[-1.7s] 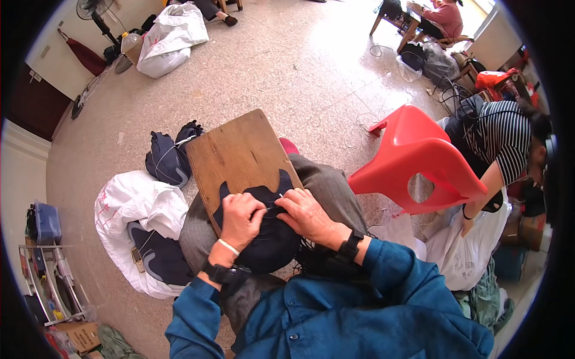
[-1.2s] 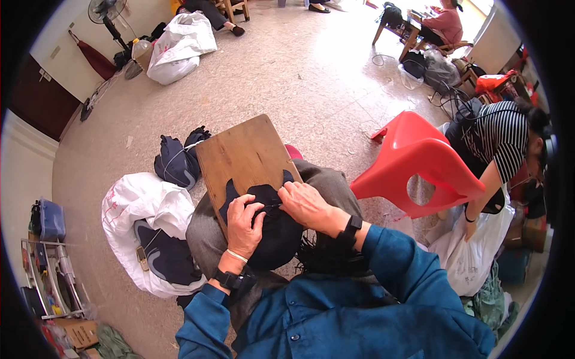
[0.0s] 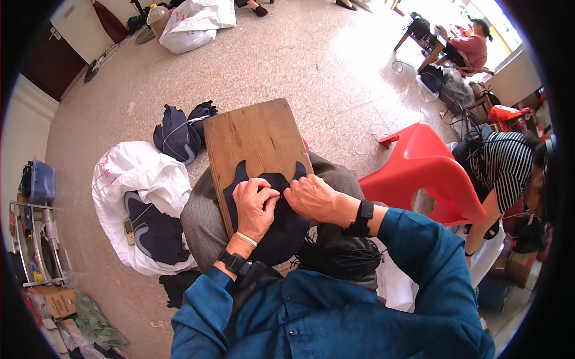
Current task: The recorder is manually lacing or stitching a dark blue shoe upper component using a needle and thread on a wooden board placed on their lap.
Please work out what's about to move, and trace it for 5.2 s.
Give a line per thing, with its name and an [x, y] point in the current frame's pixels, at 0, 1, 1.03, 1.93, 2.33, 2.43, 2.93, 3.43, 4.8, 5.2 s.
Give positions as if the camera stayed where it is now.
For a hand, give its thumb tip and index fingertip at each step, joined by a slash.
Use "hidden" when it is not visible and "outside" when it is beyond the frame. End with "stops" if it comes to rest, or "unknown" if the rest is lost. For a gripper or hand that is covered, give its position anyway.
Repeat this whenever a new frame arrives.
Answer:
metal needle: hidden [315, 204] [316, 204] [290, 196] [289, 198] [290, 198] [292, 199] hidden [291, 199] [292, 198]
black lace cord: [280, 197] [282, 207] [283, 207] [270, 208] [272, 207] [274, 207] [277, 210] hidden [281, 206] [280, 207]
left hand: [276, 197]/[275, 195] [273, 202]/[271, 195] [272, 203]/[269, 196] [251, 201]/[246, 182] [259, 197]/[258, 195] [266, 196]/[264, 195] [270, 197]/[269, 196] [261, 206]/[259, 204] [274, 201]/[272, 199] [271, 201]/[268, 199]
right hand: [295, 201]/[300, 196] [318, 207]/[319, 206] [318, 208]/[318, 207] [296, 194]/[295, 197] stops

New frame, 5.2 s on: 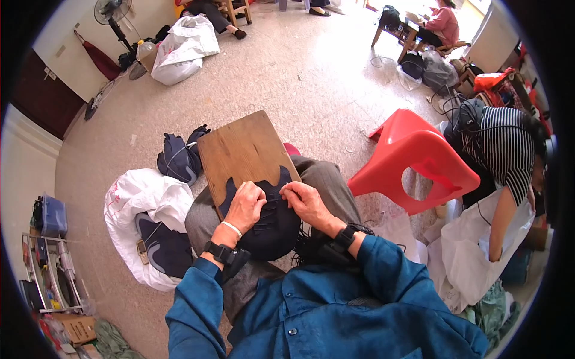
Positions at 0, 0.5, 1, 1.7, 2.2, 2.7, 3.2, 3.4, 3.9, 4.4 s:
metal needle: [280, 196] [279, 194] [281, 187] [276, 191] [279, 193] [273, 200] [260, 208] [261, 210] hidden hidden
black lace cord: [271, 206] [271, 206] [263, 212] [268, 209] [268, 204] [261, 210] [256, 208] [256, 208] [267, 210] [267, 207]
left hand: [262, 201]/[259, 199] [264, 212]/[262, 208] [249, 209]/[245, 208] [262, 213]/[257, 211] [259, 216]/[255, 213] [250, 220]/[247, 217] [252, 222]/[248, 215] [252, 222]/[247, 214] [255, 218]/[248, 212] [249, 214]/[228, 204]
right hand: [285, 192]/[282, 192] [286, 191]/[281, 192] [289, 189]/[282, 188] [281, 200]/[275, 200] [287, 193]/[280, 194] [279, 208]/[274, 207] [263, 219]/[265, 215] [266, 221]/[268, 217] [280, 209]/[283, 206] [288, 204]/[295, 192]

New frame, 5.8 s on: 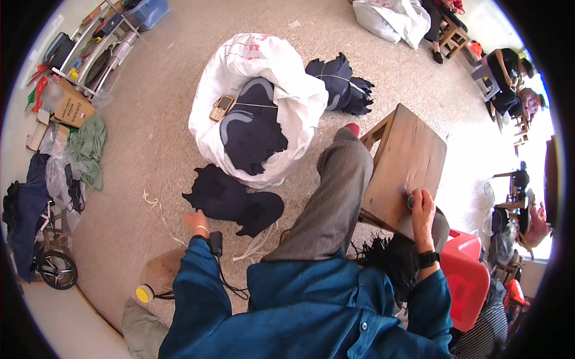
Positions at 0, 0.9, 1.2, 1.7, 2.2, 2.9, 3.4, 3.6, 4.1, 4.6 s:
dark blue shoe upper: [252, 130] [259, 127] [259, 129] [258, 129] [368, 116] [413, 180] [415, 188] stops
black lace cord: hidden hidden hidden hidden hidden hidden hidden hidden [383, 239] [400, 260]
left hand: [197, 209]/[193, 209] [255, 142]/[263, 129] [255, 140]/[263, 128] [248, 137]/[251, 132] [376, 112]/[373, 105] [396, 215]/[412, 190] [388, 211]/[396, 223] [375, 218]/[382, 225] [375, 227]/[381, 228] [385, 251]/[384, 250]
right hand: [418, 190]/[416, 195] [420, 195]/[418, 182] [421, 195]/[418, 184] [419, 193]/[417, 183] [427, 201]/[430, 189] [431, 235]/[432, 231] [393, 236]/[397, 230] [381, 238]/[387, 233] [391, 266]/[391, 265] [414, 272]/[411, 272]

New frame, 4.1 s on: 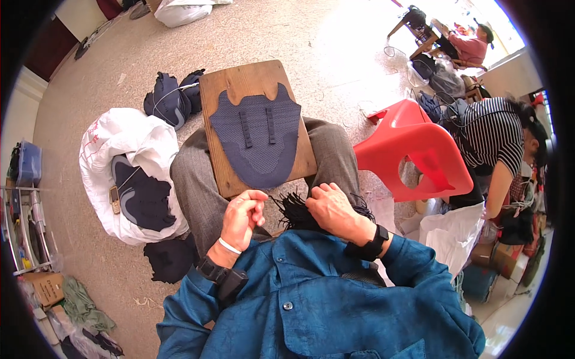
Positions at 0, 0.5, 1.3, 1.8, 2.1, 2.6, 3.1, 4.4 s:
black lace cord: [274, 200] [308, 203] [308, 198] [354, 170] [328, 176] [256, 187] [306, 190] [296, 179]
left hand: [256, 199]/[263, 194] [292, 205]/[291, 204] [300, 184]/[304, 196] [303, 188]/[302, 173] [338, 200]/[341, 197] [147, 152]/[160, 154] [277, 192]/[280, 188] [250, 173]/[267, 172]
right hand: [311, 210]/[312, 209] [327, 204]/[326, 206] [324, 206]/[317, 205] [346, 177]/[339, 175] [333, 184]/[325, 179] [337, 212]/[333, 210] [336, 208]/[335, 205] [311, 170]/[304, 172]

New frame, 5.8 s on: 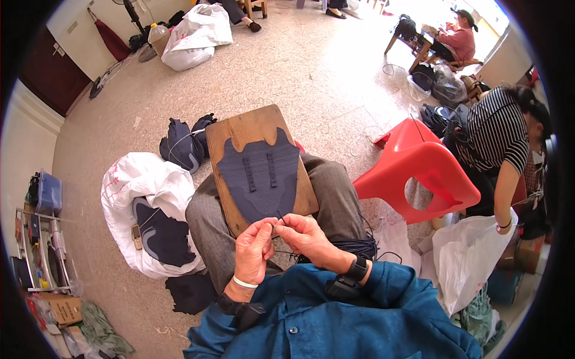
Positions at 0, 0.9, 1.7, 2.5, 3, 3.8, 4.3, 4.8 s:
metal needle: [272, 226] [276, 237] [278, 239] [278, 239] [277, 240] [278, 246] [278, 243] [278, 239]
black lace cord: [282, 221] [283, 236] stops
left hand: [264, 223]/[271, 219] [273, 239]/[275, 235] [274, 241]/[276, 237] [275, 241]/[275, 239] [275, 241]/[274, 240] [275, 242]/[275, 243] [274, 240]/[275, 241] [275, 238]/[277, 241]
right hand: [276, 227]/[275, 233] [288, 238]/[285, 232] [287, 243]/[287, 239] stops

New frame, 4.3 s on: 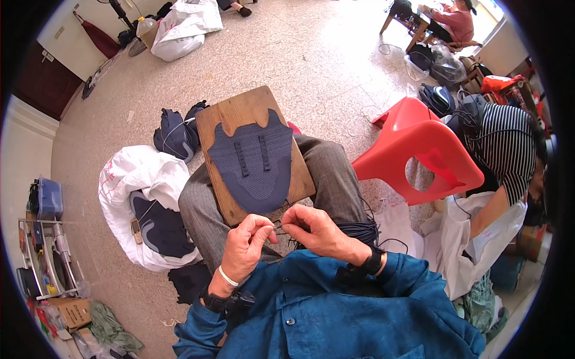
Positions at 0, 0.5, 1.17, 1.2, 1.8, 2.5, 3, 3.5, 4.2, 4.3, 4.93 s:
metal needle: [274, 229] [274, 225] [276, 227] [276, 227] [277, 226] [274, 199] hidden hidden [285, 187] [286, 189] [275, 200]
black lace cord: [282, 225] [279, 225] [281, 227] [281, 227] [280, 227] [264, 227] [288, 214] [286, 209] [276, 219] [276, 218] [290, 243]
left hand: [270, 226]/[271, 227] [270, 224]/[273, 227] [272, 225]/[273, 226] [272, 225]/[273, 226] [274, 225]/[274, 226] [286, 231]/[298, 237] [192, 211]/[201, 204] [276, 211]/[287, 213] [279, 214]/[286, 214] [279, 216]/[286, 214] [288, 226]/[292, 237]
right hand: [284, 227]/[285, 225] [282, 228]/[283, 225] [287, 229]/[287, 226] [286, 229]/[286, 226] [283, 229]/[283, 227] [281, 207]/[275, 209] [376, 174]/[370, 163] [299, 181]/[290, 183] [284, 198]/[275, 197] [283, 202]/[274, 199] [276, 218]/[275, 212]

